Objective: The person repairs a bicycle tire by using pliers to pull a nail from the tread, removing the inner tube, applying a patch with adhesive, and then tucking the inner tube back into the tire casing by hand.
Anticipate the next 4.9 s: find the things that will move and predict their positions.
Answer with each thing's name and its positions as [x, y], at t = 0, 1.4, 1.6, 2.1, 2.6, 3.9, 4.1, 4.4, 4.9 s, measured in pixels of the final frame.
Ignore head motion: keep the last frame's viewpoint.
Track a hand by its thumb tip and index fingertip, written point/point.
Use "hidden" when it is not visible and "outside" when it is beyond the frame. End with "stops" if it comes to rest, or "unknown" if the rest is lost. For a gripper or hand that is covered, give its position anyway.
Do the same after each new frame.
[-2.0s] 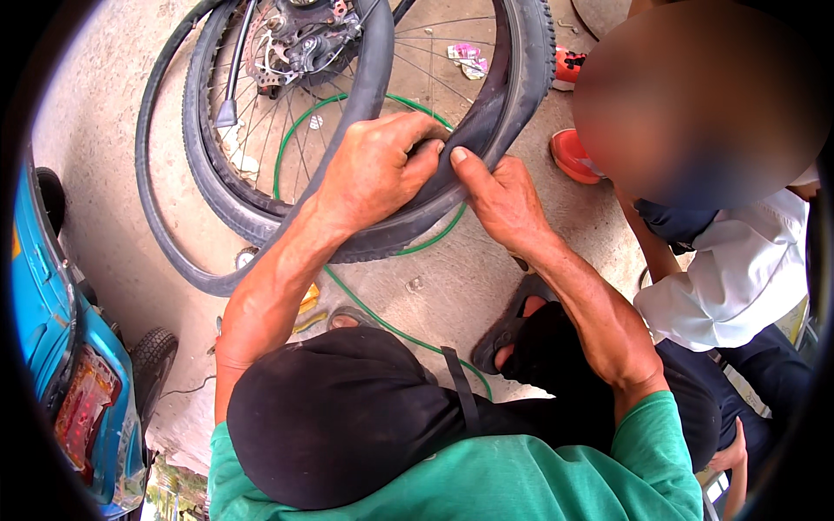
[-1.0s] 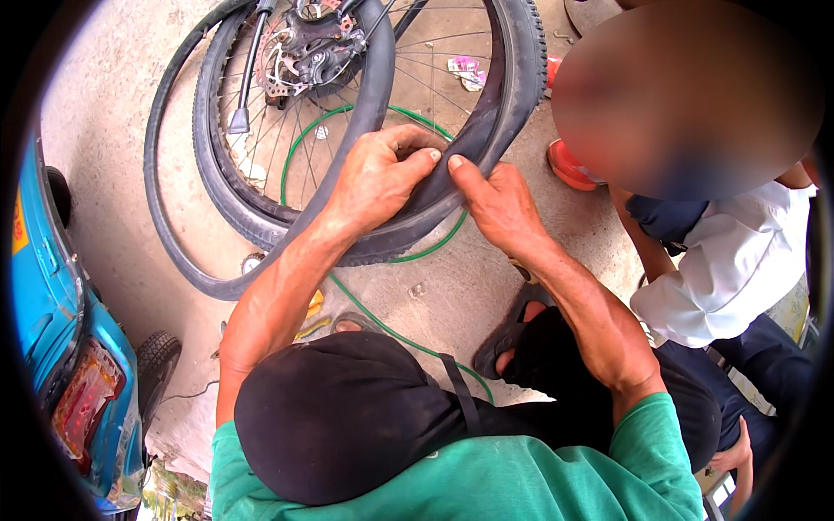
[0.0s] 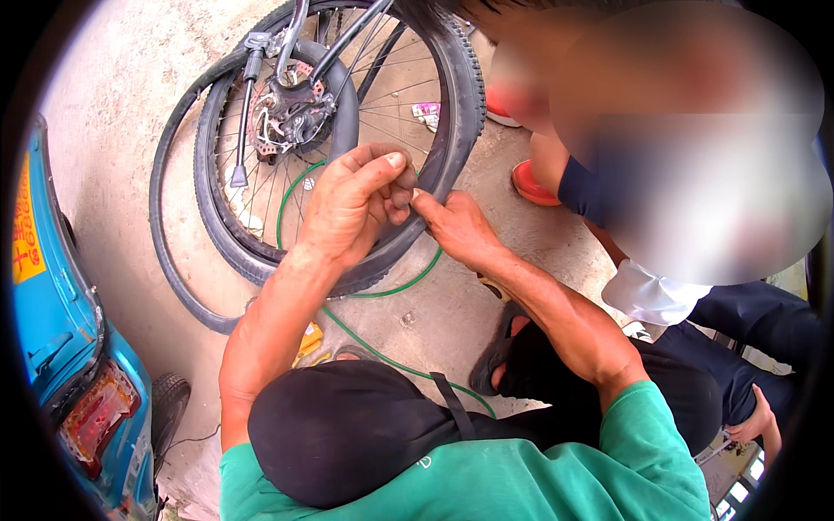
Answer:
knobby rear bicycle tire: [440, 176] [457, 107] [457, 103] [460, 92] [454, 82] [435, 170] [419, 170] [397, 131] [384, 225]
left hand: [395, 154]/[404, 162] [454, 141]/[484, 149] [449, 135]/[490, 150] [451, 117]/[506, 134] [505, 105]/[547, 115] [403, 100]/[477, 125] [430, 115]/[485, 155] [675, 196]/[660, 207] [580, 200]/[584, 197]
right hand: [414, 194]/[430, 225] [410, 197]/[412, 207] [411, 197]/[414, 207] [416, 195]/[419, 211] [416, 198]/[417, 207] [407, 203]/[423, 223] [399, 205]/[405, 221] [380, 202]/[373, 184] [403, 209]/[407, 200]

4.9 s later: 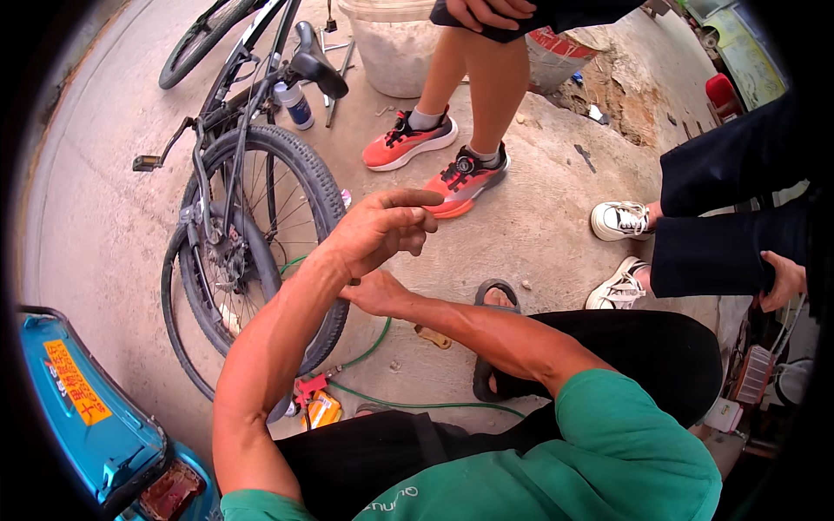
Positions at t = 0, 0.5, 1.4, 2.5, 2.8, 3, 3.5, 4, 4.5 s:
knobby rear bicycle tire: [331, 306] [350, 289] [354, 286] [345, 282] [345, 277] [344, 274] [348, 280] [357, 256] [353, 264]
black rubber inner tube: [267, 274] [267, 274] [294, 290] [323, 306] [329, 327] [329, 328] [331, 326] [370, 298] [412, 274]
left hand: [419, 212]/[436, 201] [293, 256]/[300, 262] [291, 332]/[292, 331] [313, 359]/[304, 344] [315, 355]/[302, 353] [321, 353]/[307, 360] [322, 347]/[319, 348] [312, 369]/[302, 359] [339, 305]/[333, 297]
right hand: [330, 290]/[341, 278] [365, 256]/[377, 277] [366, 238]/[365, 245] [337, 178]/[323, 217] [330, 180]/[319, 217] [337, 182]/[321, 215] [358, 199]/[319, 240] [342, 155]/[316, 200] [355, 182]/[319, 213]

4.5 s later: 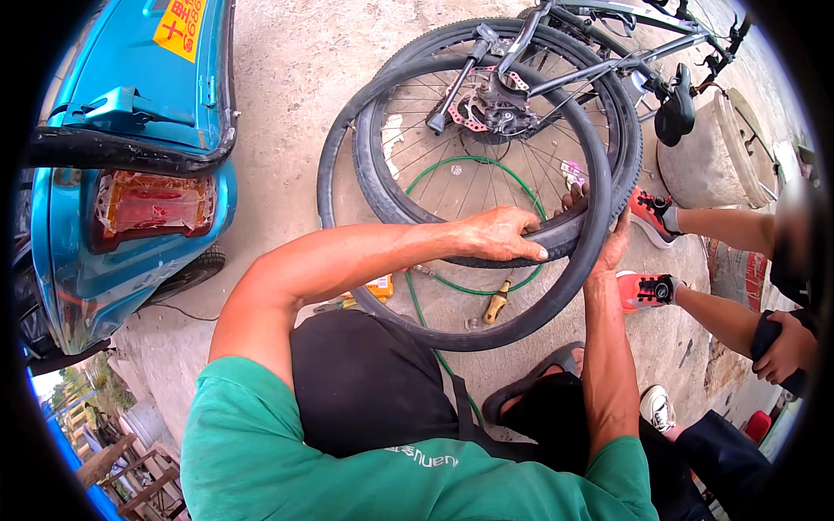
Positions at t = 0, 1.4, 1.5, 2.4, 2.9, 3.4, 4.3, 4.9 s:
knobby rear bicycle tire: [560, 238] [543, 233] [537, 236] [548, 236] [550, 236] [533, 242] stops
black rubber inner tube: [567, 289] [576, 297] [576, 298] [581, 306] [576, 294] [560, 308] [516, 317] [499, 341]
left hand: [540, 256]/[525, 238] [477, 250]/[467, 225] [441, 245]/[434, 219] [467, 253]/[452, 226] [513, 260]/[496, 235] [380, 144]/[371, 143] [360, 148]/[374, 160] [406, 164]/[420, 172]
right hand: [629, 206]/[588, 185] [611, 189]/[593, 180] [614, 182]/[596, 176] [617, 186]/[598, 176] [621, 194]/[595, 185] [622, 187]/[601, 185] [672, 126]/[658, 145] [645, 144]/[639, 157]

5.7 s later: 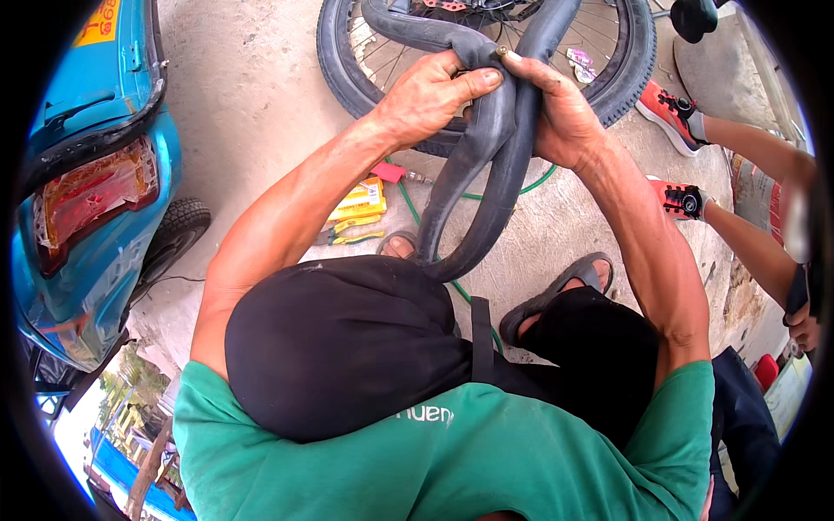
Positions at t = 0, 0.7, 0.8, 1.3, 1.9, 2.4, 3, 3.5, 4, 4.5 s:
black rubber inner tube: [502, 130] [573, 157] [580, 152] [558, 146] [532, 148] [529, 148] [527, 150] stops
small metal valve tool: [476, 229] [476, 229] [476, 229] [462, 217] [513, 50] [504, 45] [510, 47] [514, 46] [519, 47] hidden
left hand: [498, 76]/[504, 70] [436, 173]/[439, 160] [432, 203]/[434, 196] [447, 233]/[455, 221] [466, 80]/[472, 69] [462, 80]/[466, 66] [464, 87]/[469, 77] stops
right hand: [510, 55]/[485, 73] [558, 83]/[547, 103] [572, 69]/[560, 91] [533, 85]/[530, 106] [507, 84]/[506, 105] [501, 88]/[503, 111] [499, 89]/[500, 109] [496, 88]/[499, 110] [496, 88]/[498, 108] [498, 94]/[490, 108]

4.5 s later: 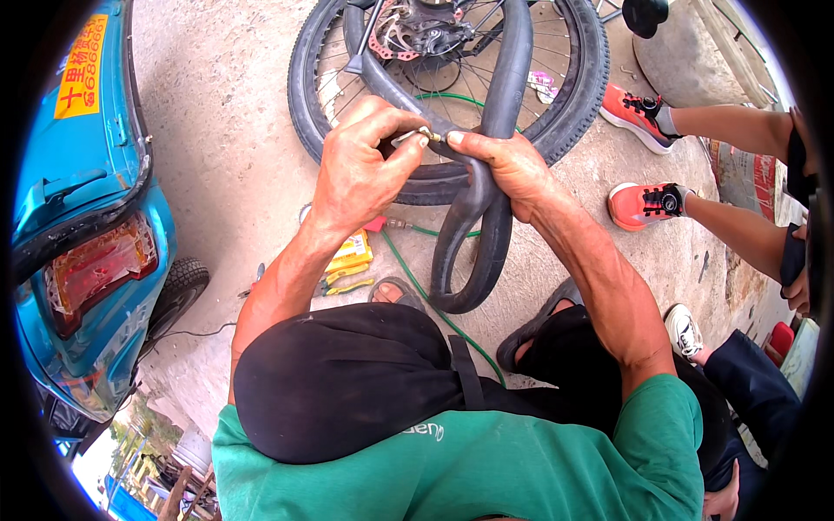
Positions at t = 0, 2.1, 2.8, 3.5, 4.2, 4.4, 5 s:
black rubber inner tube: [486, 189] [482, 188] [481, 187] [481, 185] [470, 176] stops
small metal valve tool: hidden [412, 133] [411, 135] [415, 137] [428, 140] [426, 140] [435, 139]
right hand: [453, 138]/[451, 151] [452, 137]/[447, 148] [450, 133]/[453, 147] [457, 131]/[453, 145] [459, 123]/[447, 135] stops

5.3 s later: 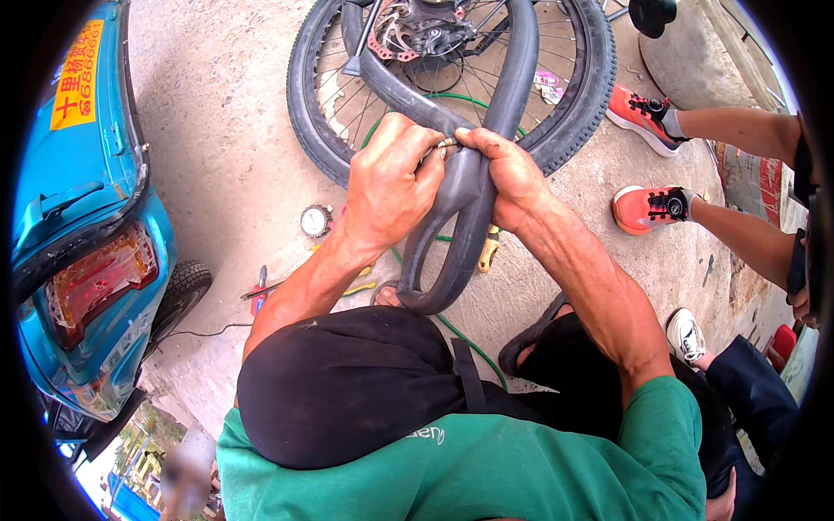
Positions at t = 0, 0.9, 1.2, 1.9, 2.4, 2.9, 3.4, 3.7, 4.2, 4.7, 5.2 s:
black rubber inner tube: [469, 182] [495, 183] [508, 182] [527, 182] [501, 183] [496, 185] [489, 187] stops
small metal valve tool: [435, 146] [373, 206] hidden hidden hidden hidden hidden hidden hidden hidden hidden
yellow-handled screwdriver: [487, 251] [487, 251] [487, 251] [418, 247] [370, 244] [282, 272] [353, 265] [341, 265] stops
left hand: [437, 150]/[439, 138] [377, 211]/[376, 201] [411, 264]/[410, 256] [483, 248]/[495, 222] [394, 240]/[387, 225] [357, 229]/[364, 214] [421, 188]/[430, 169] stops
right hand: [461, 128]/[450, 139] [481, 125]/[470, 138] [492, 127]/[480, 140] [511, 127]/[505, 143] [487, 125]/[482, 143] [480, 128]/[471, 139] stops

